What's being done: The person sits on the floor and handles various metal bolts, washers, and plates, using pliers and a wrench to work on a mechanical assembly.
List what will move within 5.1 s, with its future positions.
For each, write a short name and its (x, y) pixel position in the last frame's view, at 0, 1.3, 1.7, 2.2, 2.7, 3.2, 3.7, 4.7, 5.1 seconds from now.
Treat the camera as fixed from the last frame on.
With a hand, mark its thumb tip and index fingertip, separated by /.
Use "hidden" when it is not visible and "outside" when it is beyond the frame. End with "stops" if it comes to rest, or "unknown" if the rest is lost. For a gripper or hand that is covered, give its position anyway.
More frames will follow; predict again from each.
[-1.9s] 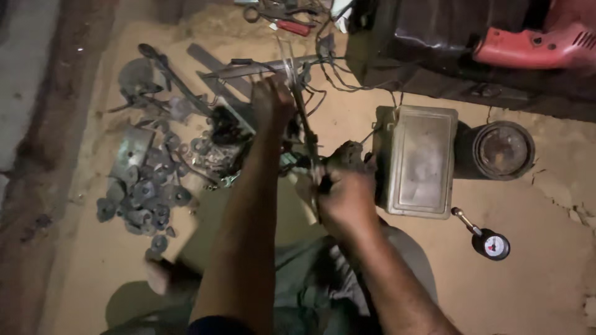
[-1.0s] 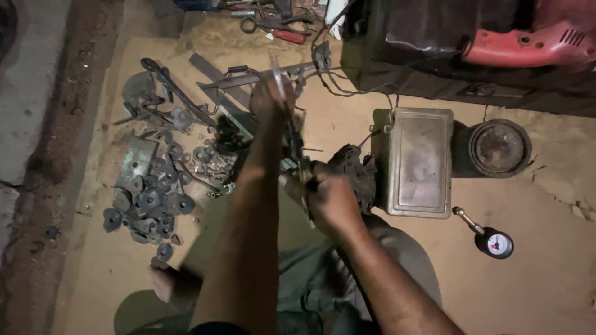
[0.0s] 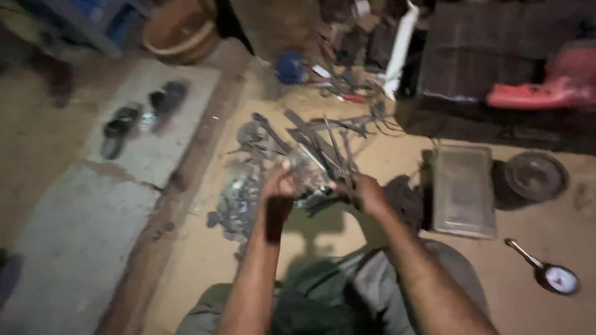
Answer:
large metal scissors: (345, 170) (310, 248) (310, 248) (311, 242) (306, 254) (307, 252) (306, 259) (305, 251) (306, 243)
metal valve stem with gray rubber washer: (294, 169) (285, 225) (296, 233) (288, 228) (287, 240) (290, 236) (288, 248) (289, 241) (284, 231)
left hand: (285, 168)/(289, 161) (277, 226)/(282, 224) (292, 229)/(296, 227) (285, 224)/(287, 223) (285, 235)/(287, 229) (283, 232)/(288, 230) (282, 249)/(282, 248) (285, 239)/(287, 240) (279, 228)/(280, 232)
right hand: (332, 188)/(344, 190) (309, 269)/(313, 268) (310, 269)/(321, 276) (310, 264)/(324, 270) (306, 267)/(314, 278) (306, 273)/(315, 280) (308, 278)/(315, 287) (305, 271)/(311, 278) (310, 270)/(319, 274)

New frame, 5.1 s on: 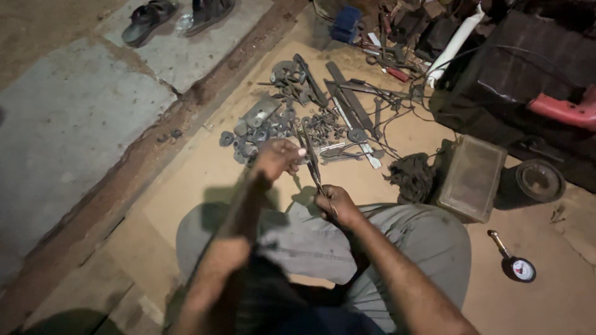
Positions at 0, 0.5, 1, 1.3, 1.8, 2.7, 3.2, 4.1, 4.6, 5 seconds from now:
metal valve stem with gray rubber washer: (304, 155) (308, 161) (304, 158) (304, 154) (310, 164) (307, 163) (310, 161) (309, 162) (307, 166) (302, 168)
left hand: (301, 150)/(299, 155) (306, 160)/(305, 170) (299, 153)/(297, 166) (299, 152)/(303, 155) (309, 160)/(304, 168) (311, 160)/(308, 154) (309, 170)/(310, 161) (307, 163)/(306, 161) (309, 170)/(307, 163) (302, 170)/(302, 162)

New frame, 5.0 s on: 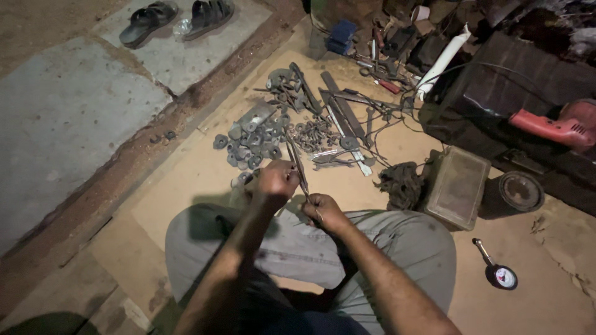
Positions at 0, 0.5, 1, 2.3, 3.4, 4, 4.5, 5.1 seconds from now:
large metal scissors: (304, 184) (305, 188) (284, 163) (350, 141) (417, 126) (369, 136) (333, 175) (329, 186)
metal valve stem with gray rubber washer: (293, 172) (294, 175) (266, 149) hidden hidden (310, 128) (285, 140) (274, 143)
left hand: (292, 174)/(293, 166) (300, 180)/(296, 174) (271, 150)/(267, 141) (288, 165)/(282, 163) (385, 115)/(382, 117) (305, 127)/(313, 120) (287, 151)/(295, 143) (272, 139)/(274, 140)
right hand: (301, 206)/(305, 213) (302, 204)/(306, 218) (282, 178)/(291, 189) (354, 165)/(363, 175) (399, 136)/(397, 144) (360, 149)/(365, 156) (343, 189)/(343, 188) (364, 188)/(365, 183)

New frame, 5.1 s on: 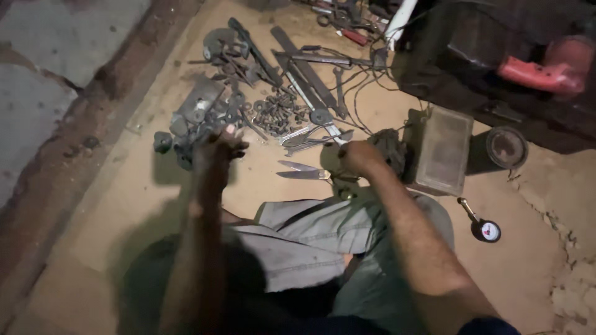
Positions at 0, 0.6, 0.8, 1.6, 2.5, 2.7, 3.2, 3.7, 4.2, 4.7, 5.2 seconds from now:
metal valve stem with gray rubber washer: (233, 134) (225, 117) (226, 114) (231, 113) (230, 110) (233, 115) (236, 119) (235, 122) (235, 122) (243, 124) (251, 126)
small silver open-ended wrench: (296, 134) (290, 135) (300, 136) (303, 126) (260, 109) (251, 105) (251, 108) (252, 111) (260, 113) (267, 138) (297, 133)
left hand: (229, 131)/(232, 130) (223, 119)/(221, 111) (223, 120)/(226, 110) (230, 111)/(242, 111) (232, 111)/(239, 111) (235, 112)/(245, 116) (237, 118)/(246, 118) (239, 120)/(247, 121) (236, 122)/(242, 120) (243, 121)/(251, 119) (250, 130)/(250, 111)
right hand: (344, 163)/(344, 156) (300, 143)/(296, 129) (311, 140)/(310, 133) (305, 138)/(318, 110) (267, 128)/(266, 116) (271, 140)/(273, 131) (264, 148)/(272, 141) (260, 147)/(263, 143) (273, 147)/(274, 137) (285, 157)/(290, 150) (308, 152)/(304, 148)

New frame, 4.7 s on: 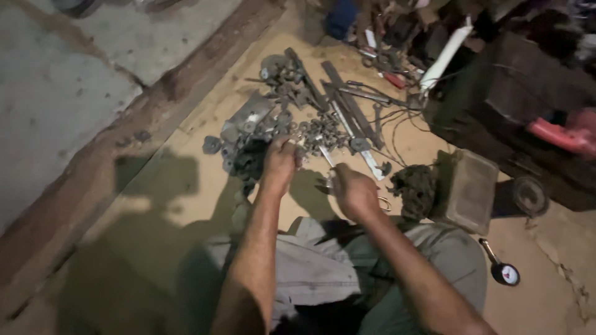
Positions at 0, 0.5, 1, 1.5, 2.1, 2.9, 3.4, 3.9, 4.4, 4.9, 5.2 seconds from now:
large metal scissors: (335, 192) (335, 192) (335, 192) (352, 198) (355, 194) (344, 195) (328, 180) (336, 181) (327, 188) stops
metal valve stem with gray rubber washer: (294, 142) (314, 144) (319, 153) (295, 137) (283, 126) (296, 129) (282, 136) (304, 156) (313, 165) (315, 160) (317, 164)
small silver open-ended wrench: (328, 157) (350, 157) (341, 167) (313, 210) stops
left hand: (295, 140)/(301, 139) (313, 148)/(315, 131) (317, 159)/(315, 141) (298, 142)/(297, 134) (287, 125)/(291, 121) (298, 135)/(298, 124) (280, 135)/(278, 132) (302, 146)/(302, 148) (308, 158)/(310, 160) (311, 150)/(310, 156) (315, 155)/(316, 166)
right hand: (335, 177)/(337, 171) (351, 176)/(346, 172) (340, 184)/(336, 174) (370, 207)/(372, 200) (369, 210)/(360, 190) (356, 214)/(364, 205) (327, 197)/(334, 207) (333, 194)/(325, 205) (326, 207)/(317, 213) (322, 207)/(325, 216) (319, 206)/(321, 213)

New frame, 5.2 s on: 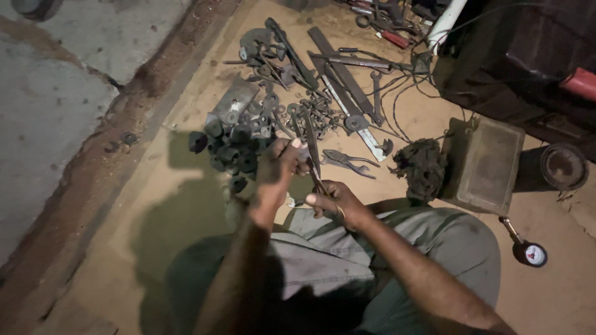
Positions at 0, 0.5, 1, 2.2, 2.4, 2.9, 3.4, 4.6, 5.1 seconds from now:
left hand: (298, 143)/(301, 154) (301, 148)/(299, 158) (300, 157)/(303, 163) (291, 142)/(290, 147) (299, 151)/(300, 150) (293, 158)/(295, 158) (294, 145)/(291, 146) (302, 155)/(300, 148) (306, 153)/(299, 147)
right hand: (309, 197)/(314, 203) (315, 197)/(319, 205) (323, 193)/(317, 206) (314, 197)/(315, 204) (314, 190)/(316, 199) (319, 201)/(315, 209) (312, 200)/(317, 205) (313, 192)/(320, 199) (309, 196)/(317, 202)

